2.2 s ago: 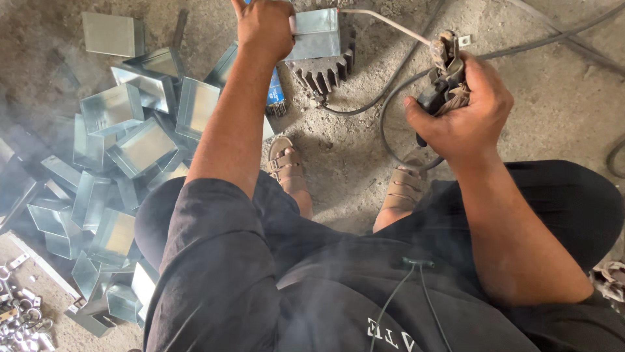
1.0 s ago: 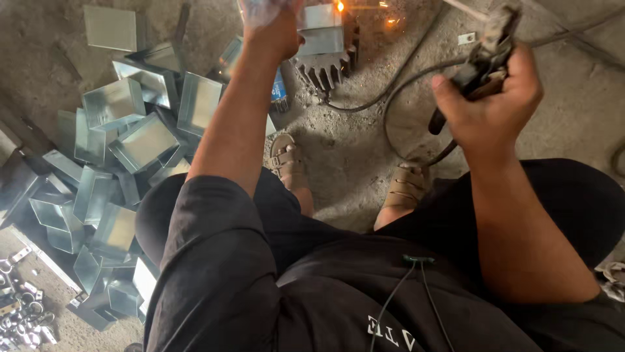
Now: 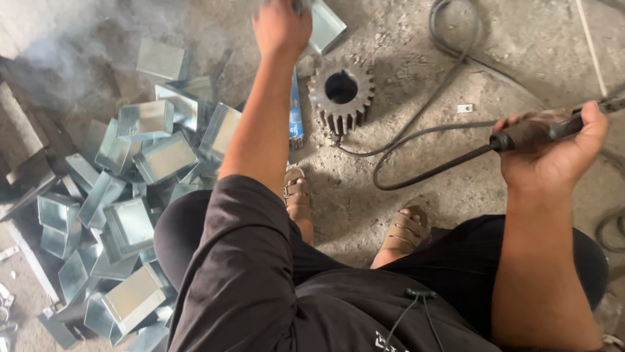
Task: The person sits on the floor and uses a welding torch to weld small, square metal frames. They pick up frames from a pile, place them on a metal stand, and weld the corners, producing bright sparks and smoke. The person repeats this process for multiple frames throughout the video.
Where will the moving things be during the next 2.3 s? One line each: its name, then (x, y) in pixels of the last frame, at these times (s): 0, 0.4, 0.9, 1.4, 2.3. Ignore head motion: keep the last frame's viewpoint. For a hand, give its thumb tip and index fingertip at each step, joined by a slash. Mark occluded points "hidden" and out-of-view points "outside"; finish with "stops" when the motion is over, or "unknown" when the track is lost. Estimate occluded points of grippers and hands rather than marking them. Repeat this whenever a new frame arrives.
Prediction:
welding electrode holder with rod: (552, 127) (522, 130) (516, 123) (522, 122) (532, 127)
small galvanized metal box frame: (223, 132) (223, 132) (225, 118) (354, 81) (353, 84)
left hand: (304, 10)/(293, 5) (283, 124)/(261, 121) (252, 122)/(240, 119) (358, 99)/(371, 90) (334, 87)/(346, 62)
right hand: (596, 111)/(547, 112) (559, 108)/(531, 112) (541, 107)/(518, 111) (540, 102)/(523, 113) (491, 135)/(533, 121)

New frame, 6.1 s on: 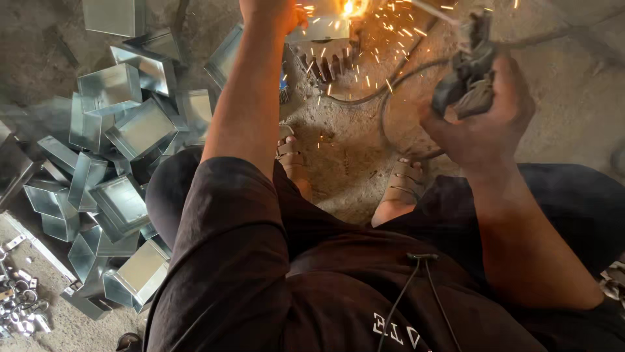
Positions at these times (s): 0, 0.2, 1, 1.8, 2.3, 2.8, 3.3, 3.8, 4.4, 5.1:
welding electrode holder with rod: (467, 76) (486, 74) (503, 68) (457, 77) (456, 76) (462, 76) (499, 69) (505, 66) stops
small galvanized metal box frame: hidden (321, 19) outside (327, 19) (327, 20) (331, 22) (331, 24) (320, 28) (315, 36) (330, 17)
right hand: (424, 99)/(466, 66) (437, 98)/(489, 57) (450, 95)/(511, 47) (417, 99)/(470, 54) (418, 99)/(464, 57) (425, 101)/(464, 67) (446, 88)/(511, 47) (446, 87)/(512, 46) (451, 89)/(512, 47) (454, 87)/(516, 50)

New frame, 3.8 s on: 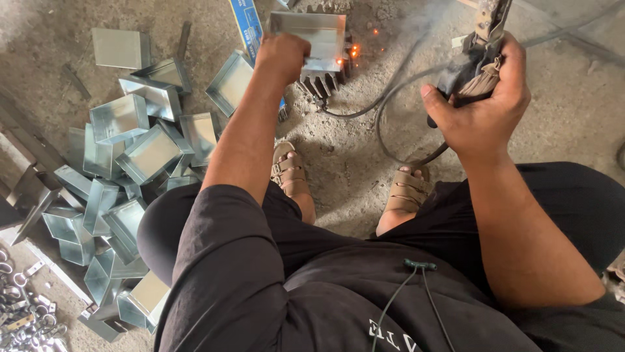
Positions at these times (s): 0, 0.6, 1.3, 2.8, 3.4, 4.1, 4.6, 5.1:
welding electrode holder with rod: (478, 65) (477, 67) (480, 65) (440, 92) (451, 89) (474, 86) (462, 83) (436, 89)
small galvanized metal box frame: (311, 41) (307, 49) (319, 30) (316, 39) (309, 39) (301, 39) (315, 30) (317, 42)
left hand: (295, 61)/(305, 55) (292, 58)/(285, 80) (301, 37)/(293, 12) (300, 42)/(292, 19) unknown
right hand: (425, 88)/(482, 45) (430, 90)/(482, 46) (432, 87)/(486, 49) (415, 112)/(443, 83) (421, 110)/(453, 86) (436, 102)/(475, 85) (428, 99)/(463, 82) (409, 106)/(432, 84)

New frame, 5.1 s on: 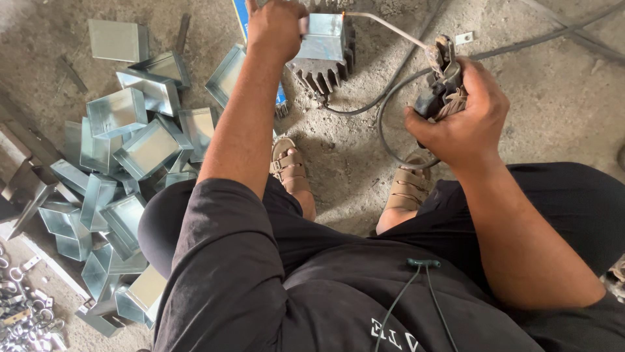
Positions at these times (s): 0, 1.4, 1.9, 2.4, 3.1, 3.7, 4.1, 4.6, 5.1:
welding electrode holder with rod: (441, 86) (445, 88) (476, 67) (494, 59) (471, 59) (468, 58) (452, 45) (472, 55) (461, 58)
small galvanized metal box frame: (228, 75) (228, 75) (228, 75) (236, 77) (243, 79) (243, 71) (295, 26) (316, 60) (307, 40)
left hand: (291, 36)/(303, 30) (297, 27)/(301, 12) (300, 47)/(305, 24) unknown
right hand: (413, 104)/(437, 81) (417, 108)/(445, 73) (436, 87)/(477, 67) (452, 76)/(493, 63) (432, 79)/(469, 58) (429, 77)/(467, 66) (412, 68)/(453, 53) (433, 74)/(470, 55) (422, 79)/(462, 58)

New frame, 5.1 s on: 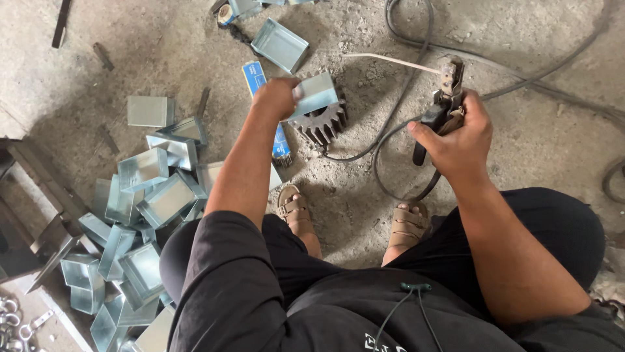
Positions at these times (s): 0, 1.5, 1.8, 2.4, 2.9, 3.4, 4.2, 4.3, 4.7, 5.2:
welding electrode holder with rod: (442, 106) (422, 116) (424, 114) (449, 108) (435, 107) (415, 113) (414, 112) (414, 111) (429, 105) (441, 100)
small galvanized metal box frame: (312, 96) hidden hidden (308, 88) (318, 80) (320, 87) (322, 88) (322, 88) (323, 88) (310, 87)
left hand: (290, 106)/(301, 81) (295, 83)/(288, 76) (294, 81)/(291, 76) (297, 104)/(302, 98) (291, 89)/(298, 68) (297, 93)/(303, 75) (297, 90)/(304, 76) (298, 92)/(303, 79) (295, 88)/(305, 74) (286, 105)/(285, 93)
right hand: (413, 123)/(443, 105) (398, 133)/(420, 102) (404, 129)/(422, 101) (418, 120)/(445, 91) (404, 119)/(432, 91) (391, 126)/(417, 92) (393, 126)/(416, 93) (393, 126)/(417, 94) (400, 115)/(427, 87) (410, 113)/(439, 83)

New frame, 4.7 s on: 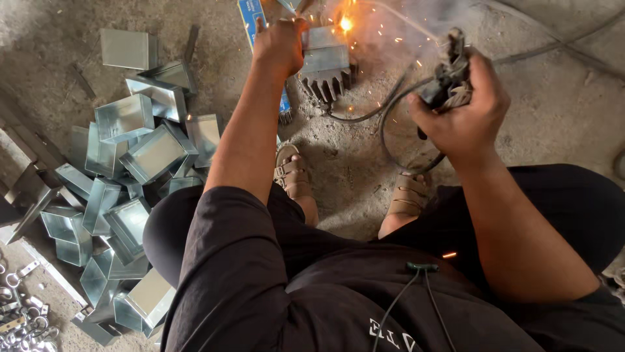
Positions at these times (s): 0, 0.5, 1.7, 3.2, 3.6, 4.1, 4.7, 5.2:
welding electrode holder with rod: (447, 80) (464, 75) (437, 93) (438, 92) (462, 86) (473, 80) (435, 89) (434, 91)
small galvanized metal box frame: (324, 50) (310, 48) (316, 44) (321, 47) (316, 19) (312, 46) (324, 50) (326, 49)
left hand: (293, 49)/(305, 31) (283, 68)/(282, 53) (292, 49)/(298, 27) (297, 41)/(293, 20) (300, 36)/(303, 9) (293, 42)/(297, 29) (299, 52)/(310, 32) (300, 51)/(306, 40)
right hand: (412, 91)/(448, 57) (423, 89)/(464, 54) (406, 108)/(440, 73) (410, 108)/(440, 73) (425, 99)/(465, 66) (431, 96)/(470, 69) (403, 104)/(438, 71) (404, 105)/(436, 72)

